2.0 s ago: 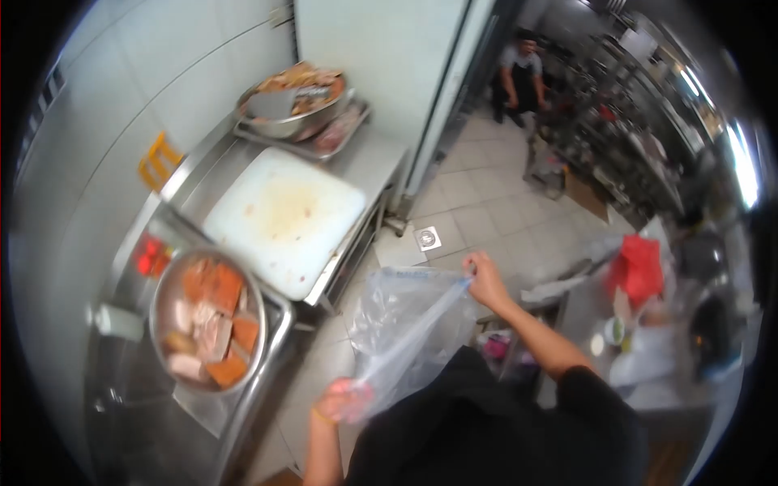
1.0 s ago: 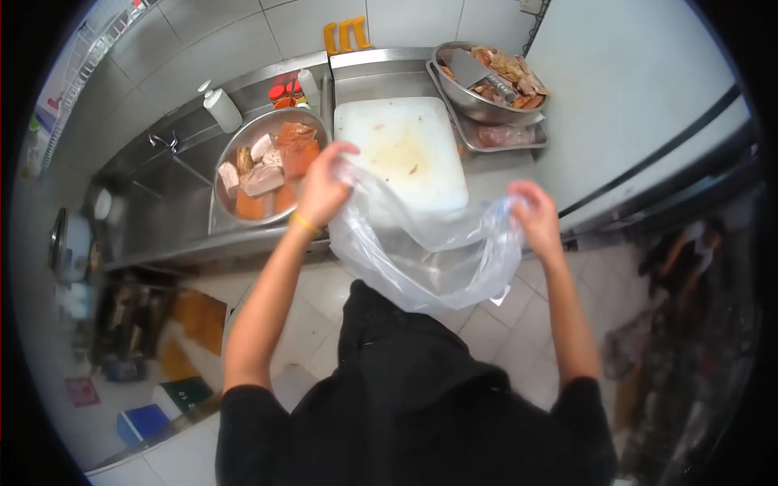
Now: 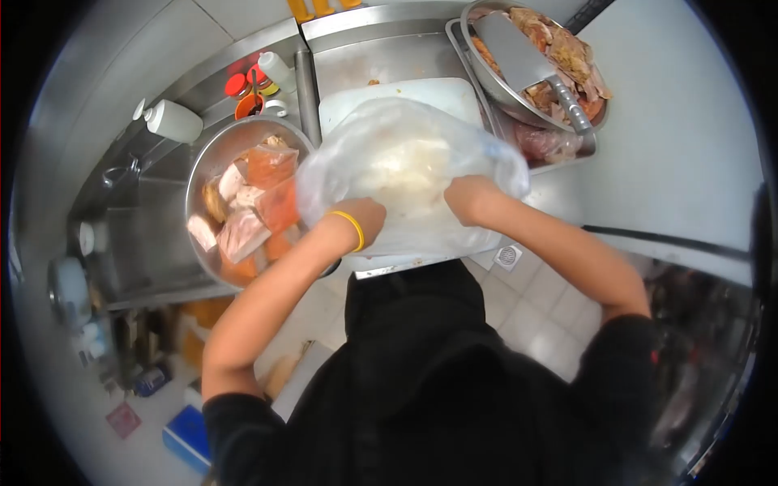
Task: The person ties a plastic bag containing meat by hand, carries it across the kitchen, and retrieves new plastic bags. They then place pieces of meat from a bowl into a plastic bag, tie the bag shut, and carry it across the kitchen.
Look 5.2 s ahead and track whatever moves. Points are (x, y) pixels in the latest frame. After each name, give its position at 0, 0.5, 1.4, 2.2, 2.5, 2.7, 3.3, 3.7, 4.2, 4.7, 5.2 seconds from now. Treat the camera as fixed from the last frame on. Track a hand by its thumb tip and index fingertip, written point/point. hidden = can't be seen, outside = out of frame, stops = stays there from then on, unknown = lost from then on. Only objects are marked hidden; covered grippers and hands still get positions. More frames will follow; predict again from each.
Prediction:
clear plastic bag: (411, 176) (417, 181) (412, 180) (445, 173) (403, 185) (417, 191) (416, 199) (417, 200) (436, 196) (423, 202) (418, 193)
pork belly block: (280, 204) (280, 204) (280, 204) (265, 184) (446, 138) (452, 181) (446, 195) (445, 188) (437, 193) stops
pork belly block: (270, 164) (270, 164) (270, 164) (270, 164) (270, 164) (270, 164) (270, 164) (270, 164) (270, 164) (268, 155) (418, 146)
left hand: (361, 220)/(363, 218) (360, 186)/(361, 158) (388, 216)/(378, 149) (405, 189)/(403, 167) (426, 195)/(437, 167) (421, 209)/(433, 156) (414, 210)/(421, 149) (415, 214)/(420, 153) (425, 188)/(416, 152) (428, 194)/(416, 155) (409, 218)/(404, 153)
right hand: (464, 203)/(460, 205) (487, 185)/(450, 153) (452, 181)/(419, 149) (270, 208)/(247, 164) (462, 121)/(454, 102) (455, 167)/(465, 157) (438, 196)/(452, 164) (432, 197)/(444, 155) (292, 194)/(255, 150) (270, 165)/(261, 132) (405, 153)/(411, 123)

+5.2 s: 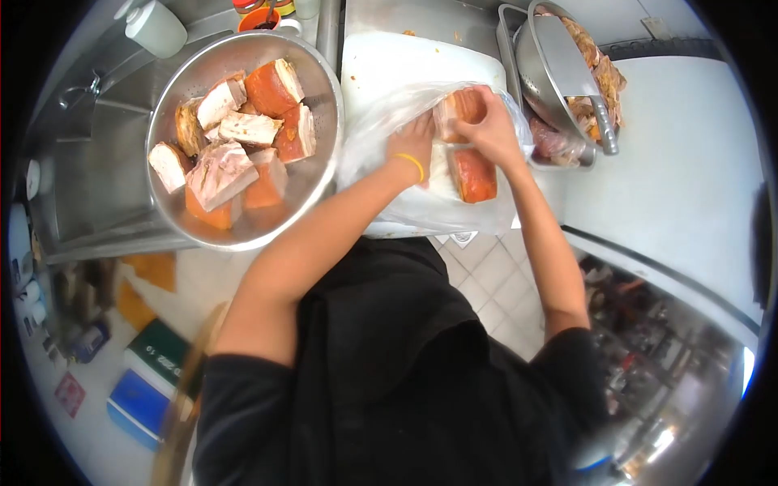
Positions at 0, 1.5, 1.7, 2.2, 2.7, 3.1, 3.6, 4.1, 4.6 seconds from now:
clear plastic bag: (435, 160) (472, 136) (471, 137) (449, 152) (438, 145) (433, 149) (429, 135) (428, 137) (429, 145)
pork belly block: (220, 174) (204, 171) (201, 145) (206, 129) (463, 130) (425, 117) (427, 118) (429, 127) (426, 117)
left hand: (420, 185)/(430, 115) (437, 153)/(448, 152) (441, 166)/(443, 152) (425, 166)/(424, 155) (399, 155)/(412, 102) (398, 171)/(397, 100) (383, 137)/(388, 82) (374, 161)/(386, 134) (388, 157)/(402, 134)
right hand: (452, 118)/(461, 89) (228, 187)/(187, 169) (207, 142)/(186, 115) (207, 151)/(185, 121) (457, 154)/(472, 115) (431, 145)/(445, 106) (484, 87)/(474, 59) (438, 135)/(419, 108) (437, 137)/(418, 110)

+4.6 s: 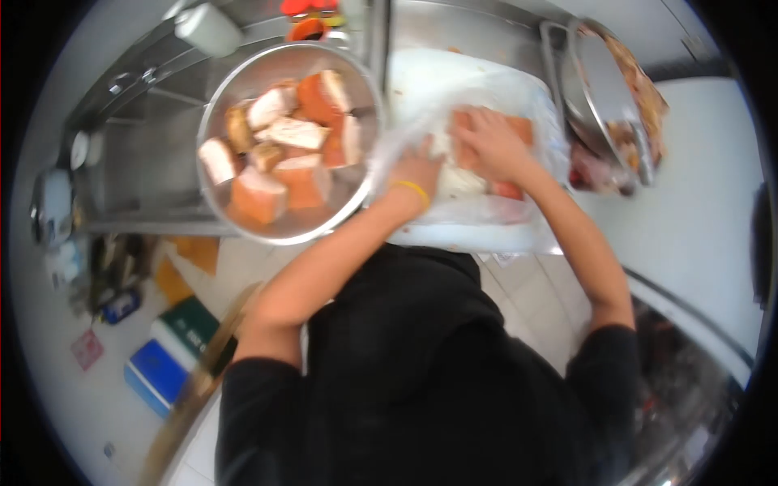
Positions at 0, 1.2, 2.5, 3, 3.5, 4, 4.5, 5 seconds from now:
clear plastic bag: (468, 164) (485, 179) (464, 182) (455, 173) (455, 173) (455, 173) (459, 174) (466, 172)
pork belly block: (466, 136) hidden (479, 148) stops
pork belly block: (323, 96) (316, 92) (469, 195) stops
pork belly block: (218, 160) (218, 160) (218, 160) (218, 160) (215, 157) (223, 156) (500, 192) (430, 147)
left hand: (427, 172)/(443, 151) (445, 164)/(454, 134) (404, 237)/(404, 230) (216, 218)/(197, 204) (241, 155)/(198, 152) (214, 173)/(191, 130) (420, 168)/(409, 138) (403, 166)/(410, 120)
right hand: (476, 157)/(458, 128) (313, 94)/(286, 75) (476, 218)/(467, 191) (253, 206)/(233, 186) (246, 170)/(229, 137) (504, 208)/(516, 168) (496, 219)/(493, 158) (443, 165)/(416, 144)

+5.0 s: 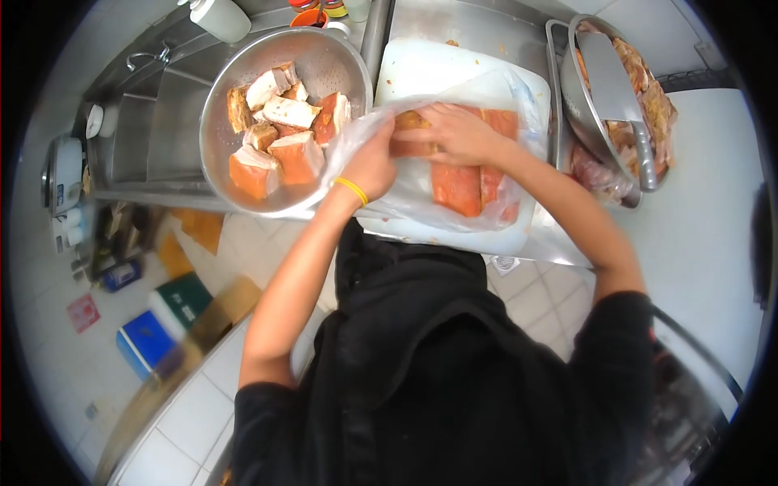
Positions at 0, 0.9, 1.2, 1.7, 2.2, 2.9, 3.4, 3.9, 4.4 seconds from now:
clear plastic bag: (440, 158) (365, 165) (439, 158) (446, 172) (450, 170) (451, 170) (440, 164) (414, 170) (414, 170)
pork belly block: (254, 171) (256, 166) (231, 143) (422, 191) (415, 183) (414, 172) (417, 176) stops
left hand: (381, 150)/(392, 106) (263, 170)/(243, 140) (255, 156)/(221, 101) (419, 207)/(434, 163) (404, 211)/(421, 161) (427, 209)/(448, 161) (347, 181)/(347, 183) (282, 175)/(252, 151) (280, 155)/(270, 131)
right hand: (425, 153)/(396, 130) (382, 125)/(365, 95) (424, 234)/(424, 214) (436, 272)/(441, 270) (441, 270)/(443, 269) (437, 273)/(438, 273) (389, 179)/(394, 160) (300, 103)/(278, 90) (353, 89)/(338, 65)

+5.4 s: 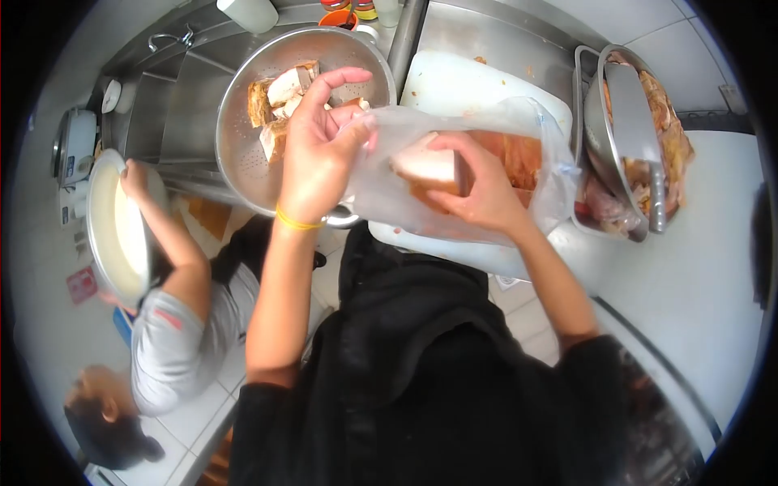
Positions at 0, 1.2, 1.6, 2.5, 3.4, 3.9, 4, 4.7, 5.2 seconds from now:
clear plastic bag: (468, 170) (495, 179) (499, 177) (472, 174) (528, 142) (448, 182) (454, 189) (422, 182) (431, 168)
pork belly block: (428, 169) (396, 156) (408, 153) hidden hidden hidden hidden hidden hidden
left hand: (372, 120)/(369, 76) (405, 149)/(391, 62) (409, 177)/(402, 80) (357, 164)/(371, 159) (447, 118)/(432, 76) (381, 216)/(386, 189) (388, 233)/(396, 203) (329, 255)/(348, 222) (333, 263)/(355, 229)
right hand: (434, 188)/(437, 139) (400, 186)/(420, 155) (412, 159)/(450, 123) (426, 155)/(414, 136) (425, 162)/(411, 144) (381, 123)/(373, 93) (340, 124)/(329, 84) (262, 98)/(239, 85) (260, 102)/(251, 104)

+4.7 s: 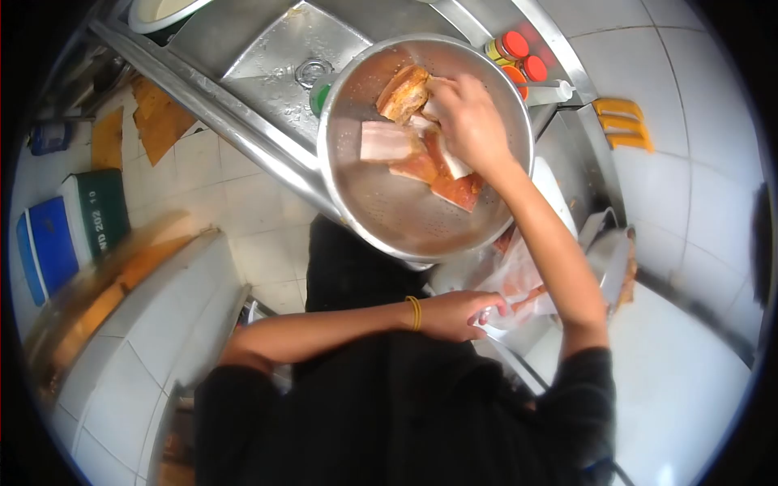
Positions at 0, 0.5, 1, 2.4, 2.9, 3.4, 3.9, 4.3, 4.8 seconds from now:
clear plastic bag: (517, 279) (526, 273) (541, 285) (610, 342) (600, 337) (606, 341) (578, 324) (611, 372) (586, 346)
browned pork belly piece: (402, 92) (394, 100) (526, 95) (506, 298) (510, 297) (517, 290) stops
left hand: (480, 333)/(500, 311) (481, 340)/(507, 319) (495, 335)/(511, 318) (619, 366)/(620, 311) (619, 364)/(614, 303) (628, 370)/(626, 294) (643, 366)/(634, 299) (651, 414)/(663, 331) (575, 367)/(589, 356)
right hand: (445, 113)/(437, 76) (416, 99)/(399, 87) (558, 100)/(541, 90) (508, 297)/(510, 289) (502, 309)/(505, 294) (527, 300)/(534, 285) (581, 327)/(584, 336) (617, 360)/(614, 367) (603, 362)/(603, 371)

